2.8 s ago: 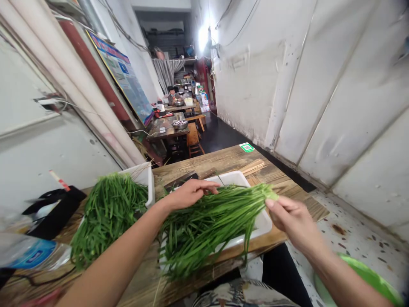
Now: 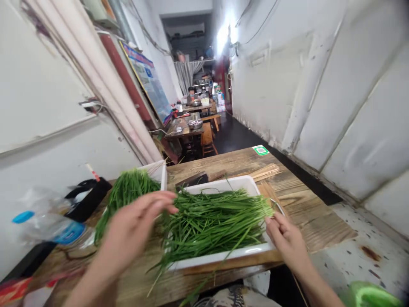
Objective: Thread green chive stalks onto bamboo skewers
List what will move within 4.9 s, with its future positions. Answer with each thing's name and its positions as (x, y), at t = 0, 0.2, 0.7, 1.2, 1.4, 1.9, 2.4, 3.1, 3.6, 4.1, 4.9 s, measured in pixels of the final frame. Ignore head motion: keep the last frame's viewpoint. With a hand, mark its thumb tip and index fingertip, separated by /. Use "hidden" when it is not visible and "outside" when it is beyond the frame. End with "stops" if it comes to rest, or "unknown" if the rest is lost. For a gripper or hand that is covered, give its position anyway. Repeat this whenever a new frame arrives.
bamboo skewer threaded with green chives: (224, 222) (231, 221) (236, 220) (236, 222) (235, 222) (236, 222) (237, 222) (238, 222) (238, 222) (237, 218) (232, 225)
left hand: (188, 200)/(194, 202) (238, 188)/(240, 196) (252, 187)/(252, 184) (253, 186)/(255, 188) (253, 186)/(256, 189) (253, 186)/(257, 188) (254, 186)/(255, 189) (255, 188)/(256, 185) (255, 200)/(261, 196) (245, 196)/(245, 208) (237, 189)/(242, 191)
right hand: (265, 219)/(266, 226) (264, 219)/(265, 228) (264, 217)/(267, 229) (265, 217)/(268, 231) (265, 217)/(268, 231) (265, 217)/(267, 229) (266, 217)/(267, 230) (265, 218)/(262, 225) (267, 218)/(265, 225) (278, 221)/(281, 237) (269, 226)/(274, 240)

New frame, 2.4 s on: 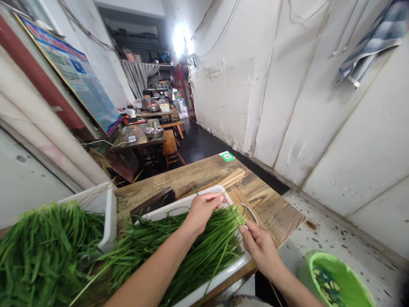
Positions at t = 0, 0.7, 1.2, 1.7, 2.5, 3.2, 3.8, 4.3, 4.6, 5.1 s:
left hand: (225, 196)/(227, 199) (227, 198)/(227, 194) (228, 210)/(233, 205) (218, 208)/(220, 221) (209, 201)/(214, 202) (213, 200)/(214, 200) (220, 199)/(219, 197) (219, 198)/(220, 200) (219, 200)/(221, 200) (223, 206)/(227, 208)
right hand: (240, 226)/(242, 239) (240, 227)/(238, 234) (241, 227)/(240, 234) (251, 227)/(256, 242) (243, 234)/(249, 246) (235, 225)/(238, 235) stops

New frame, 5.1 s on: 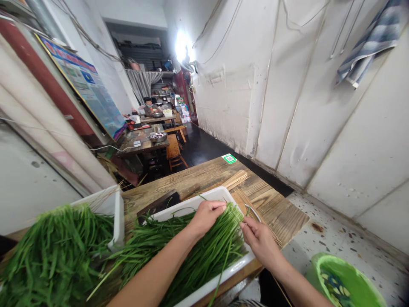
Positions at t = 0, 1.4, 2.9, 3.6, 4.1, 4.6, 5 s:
bamboo skewer threaded with green chives: (213, 240) (214, 241) (220, 247) (221, 245) (217, 244) stops
left hand: (227, 206)/(231, 208) (224, 202)/(222, 197) (206, 220)/(208, 222) (208, 211)/(208, 211) (229, 205)/(228, 205) stops
right hand: (240, 223)/(243, 235) (241, 227)/(244, 240) (258, 244)/(262, 259) (255, 240)/(262, 255) (248, 233)/(253, 247) stops

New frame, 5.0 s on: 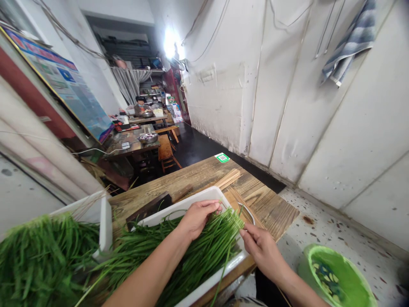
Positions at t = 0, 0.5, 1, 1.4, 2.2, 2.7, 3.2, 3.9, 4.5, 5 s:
left hand: (222, 205)/(222, 204) (223, 206)/(224, 207) (210, 205)/(216, 207) (213, 211)/(214, 210) (215, 202)/(216, 200) (221, 206)/(221, 202) (221, 205)/(221, 201) (223, 206)/(221, 202) (226, 210)/(225, 207) (213, 210)/(215, 212)
right hand: (240, 230)/(245, 244) (241, 230)/(247, 245) (245, 237)/(251, 253) (245, 237)/(250, 251) (242, 232)/(247, 246) (241, 232)/(245, 245) (241, 231)/(248, 247) (241, 231)/(244, 244) (241, 231)/(246, 245) (246, 241)/(253, 256)

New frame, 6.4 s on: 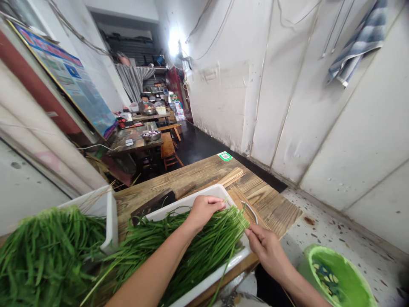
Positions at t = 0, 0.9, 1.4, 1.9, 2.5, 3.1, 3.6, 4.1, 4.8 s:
left hand: (226, 204)/(226, 202) (226, 206)/(230, 204) (215, 205)/(217, 209) (220, 211)/(218, 215) (218, 202)/(222, 198) (224, 203)/(226, 206) stops

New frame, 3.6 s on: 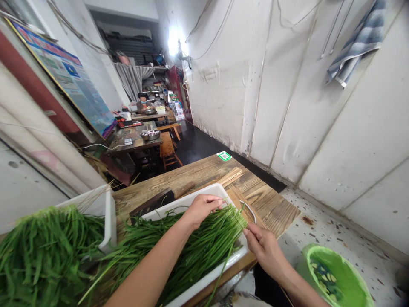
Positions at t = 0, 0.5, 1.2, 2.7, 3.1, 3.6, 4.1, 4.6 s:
left hand: (225, 201)/(225, 208) (225, 201)/(224, 208) (225, 202)/(226, 207) (218, 212)/(218, 214) (215, 210)/(218, 208) (222, 201)/(225, 199) stops
right hand: (244, 229)/(250, 243) (244, 230)/(251, 245) (243, 229)/(250, 245) (248, 242)/(250, 256) (247, 236)/(253, 252) (243, 226)/(249, 241) stops

